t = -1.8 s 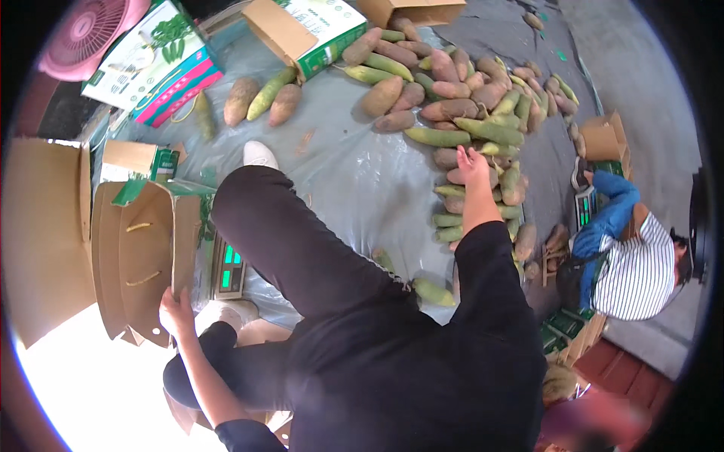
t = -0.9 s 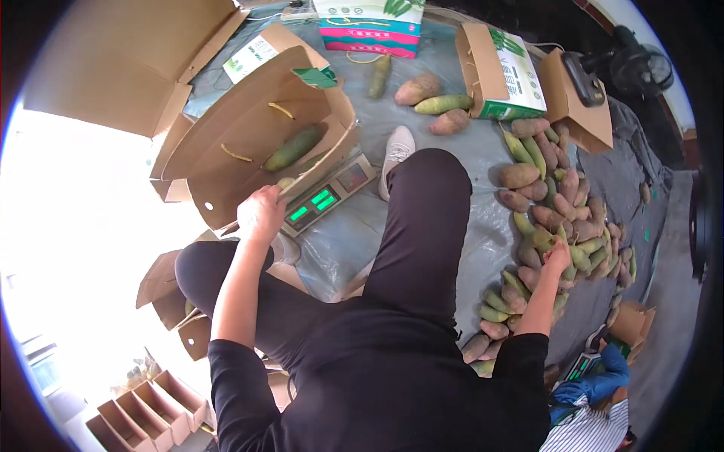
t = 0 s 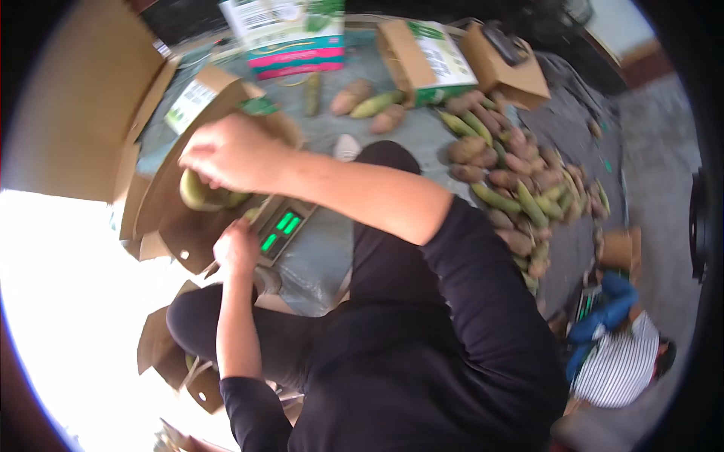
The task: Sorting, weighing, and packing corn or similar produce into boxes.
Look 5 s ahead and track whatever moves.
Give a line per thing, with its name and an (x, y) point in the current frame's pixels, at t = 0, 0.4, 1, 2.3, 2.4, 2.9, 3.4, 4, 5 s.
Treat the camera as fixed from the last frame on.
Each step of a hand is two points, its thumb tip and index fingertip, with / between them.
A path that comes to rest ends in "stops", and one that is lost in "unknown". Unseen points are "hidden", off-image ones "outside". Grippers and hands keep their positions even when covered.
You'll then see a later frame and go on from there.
green radish: (201, 190) (255, 185) stops
small brown radish: (494, 259) (494, 259) (494, 259) (494, 259) (494, 259) (498, 267) (456, 210) (259, 116) hidden
left hand: (252, 230)/(247, 229) (244, 230)/(235, 229) (241, 228)/(231, 224) (235, 231)/(225, 228) (235, 233)/(223, 228) (237, 234)/(229, 232) (248, 233)/(241, 231) (247, 235)/(239, 236) (240, 231)/(230, 230)
right hand: (191, 159)/(194, 161) (359, 117)/(352, 111) (455, 262)/(454, 264) (453, 252)/(452, 245) (467, 251)/(465, 245) (479, 262)/(479, 258) (454, 217)/(465, 202) (262, 148)/(253, 100) (400, 255)/(397, 250)

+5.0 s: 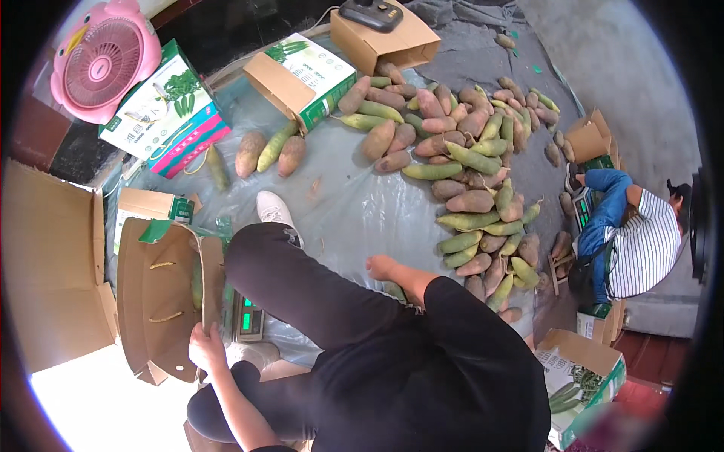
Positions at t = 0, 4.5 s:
left hand: (212, 326)/(204, 329) outside
right hand: (371, 272)/(368, 267) (403, 233)/(409, 214)

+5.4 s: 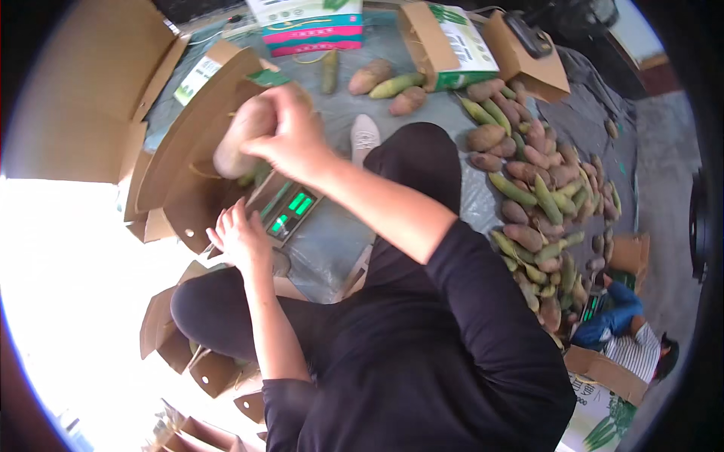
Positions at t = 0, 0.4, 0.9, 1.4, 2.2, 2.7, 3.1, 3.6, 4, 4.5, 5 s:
long reddish-brown radish: (244, 138) (243, 171) stops
thick brown radish: (450, 281) (450, 281) (450, 281) (443, 283) (450, 237) (454, 203) (381, 68) (300, 137) (267, 172) stops
left hand: (252, 213)/(238, 199) (241, 212)/(237, 204) (236, 210)/(229, 201) (229, 213)/(223, 206) (246, 214)/(241, 206) (252, 212)/(248, 205) (251, 213)/(246, 205) (242, 215)/(235, 207) (245, 212)/(239, 204) (248, 217)/(243, 206) (256, 215)/(250, 203)
right hand: (253, 141)/(266, 98) (301, 116)/(300, 94) (453, 220)/(455, 214) (436, 268)/(439, 267) (441, 267)/(444, 266) (448, 209)/(461, 188) (380, 98)/(398, 41) (241, 175)/(239, 167) (278, 169)/(278, 152) (306, 165)/(301, 146) (315, 151)/(309, 132)

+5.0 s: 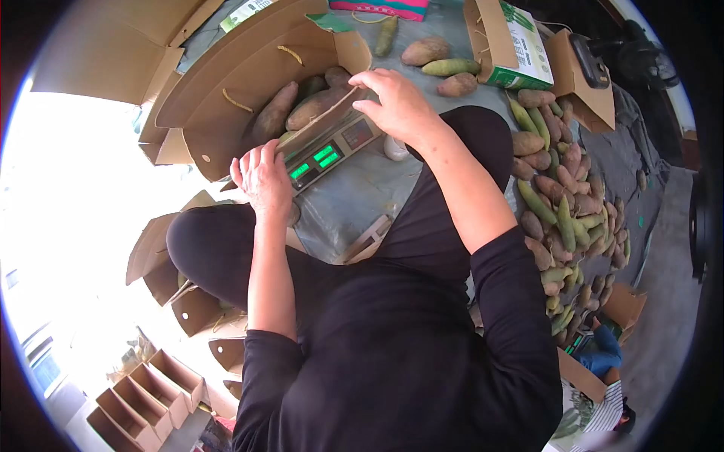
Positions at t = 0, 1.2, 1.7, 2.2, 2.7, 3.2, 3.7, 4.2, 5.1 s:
left hand: (280, 156)/(277, 142) (243, 160)/(235, 142) (172, 254)/(169, 247) (208, 287)/(204, 285) (238, 318)/(231, 320) (238, 321)/(232, 325) (191, 272)/(186, 269) (222, 240)/(206, 235) (234, 318)/(236, 328)
right hand: (359, 103)/(357, 83) (357, 102)/(351, 81) (354, 104)/(348, 83) (358, 104)/(349, 83) (357, 105)/(351, 84) (347, 108)/(342, 89) (342, 110)/(334, 88) (352, 107)/(344, 86) (354, 101)/(346, 82)

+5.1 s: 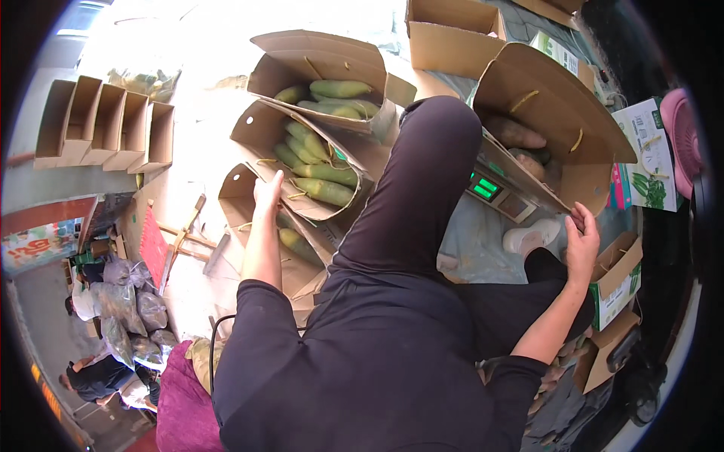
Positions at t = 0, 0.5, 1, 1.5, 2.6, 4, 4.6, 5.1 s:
cardboard box of mixed radishes: (277, 232) (272, 237) (261, 276) (258, 286) hidden hidden hidden hidden
cardboard box of green radishes: (303, 158) (303, 158) (303, 158) (303, 158) (257, 254) (261, 260) (261, 260) hidden
cardboard box of green radishes: (326, 85) (326, 85) (326, 85) (326, 85) (326, 85) (265, 194) (291, 204) (291, 204)
left hand: (280, 172)/(266, 178) (247, 234)/(235, 236) (231, 283)/(228, 285) (228, 214)/(217, 217) (214, 222)/(199, 212) (273, 231)/(267, 230) (456, 78)/(443, 59) (471, 97)/(475, 89)
right hand: (570, 218)/(578, 204) (570, 215)/(577, 201) (572, 214)/(579, 201) (569, 212)/(576, 198) (565, 212)/(574, 197) (562, 223)/(575, 210) (612, 209)/(617, 199) (590, 190)/(598, 179)

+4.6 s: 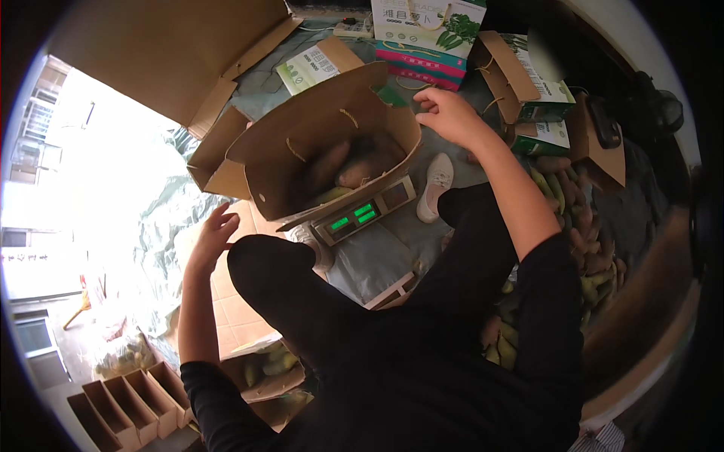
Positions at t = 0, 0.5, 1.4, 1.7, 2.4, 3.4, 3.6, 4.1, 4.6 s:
open cardboard box with yellow handles: (328, 149) (329, 148) (218, 212) (211, 277) (256, 321) (270, 329) stops
empty green-and-white cardboard box: hidden hidden hidden hidden hidden (590, 391) (590, 391) (577, 296) (557, 274)
left hand: (237, 216)/(228, 205) (266, 201)/(267, 188) (189, 257)/(192, 253) (186, 308)/(188, 306) (213, 331)/(211, 333) (231, 205)/(232, 190) (277, 187)/(284, 170) (292, 183)/(300, 168) (282, 187)/(289, 173)
right hand: (422, 115)/(419, 101) (407, 121)/(406, 103) (275, 154)/(273, 139) (236, 249)/(237, 223) (234, 286)/(237, 278) (384, 133)/(379, 122) (456, 132)/(452, 120) (586, 235)/(610, 219) (552, 256)/(554, 256)

